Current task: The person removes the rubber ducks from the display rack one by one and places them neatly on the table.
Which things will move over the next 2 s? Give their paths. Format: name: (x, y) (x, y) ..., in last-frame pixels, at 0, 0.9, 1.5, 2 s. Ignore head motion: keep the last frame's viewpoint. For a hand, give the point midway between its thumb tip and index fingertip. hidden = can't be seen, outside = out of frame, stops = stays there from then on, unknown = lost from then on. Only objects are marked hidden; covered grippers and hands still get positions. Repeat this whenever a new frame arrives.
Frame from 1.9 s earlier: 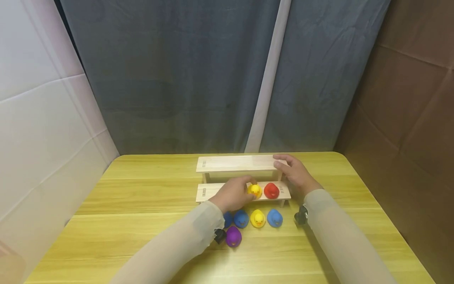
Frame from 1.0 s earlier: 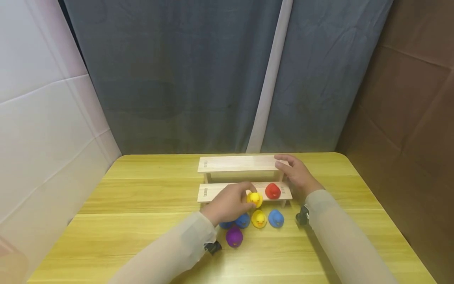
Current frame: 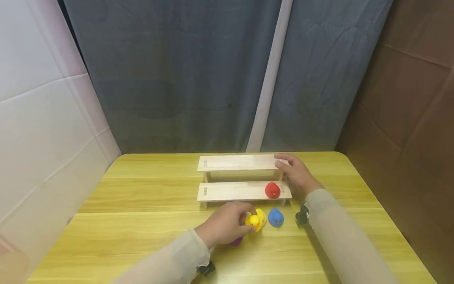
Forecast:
yellow rubber duck: (253, 222) (253, 233) stops
left hand: (246, 222) (247, 233) (244, 235) (242, 233)

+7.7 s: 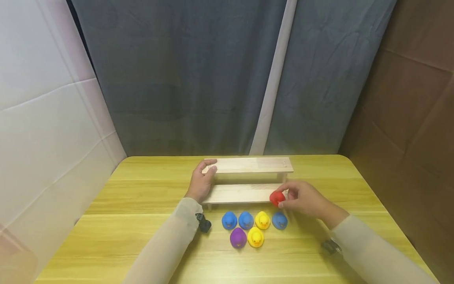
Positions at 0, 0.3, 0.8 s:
red rubber duck: (277, 198) (277, 204) (279, 219)
right hand: (268, 199) (268, 205) (268, 220)

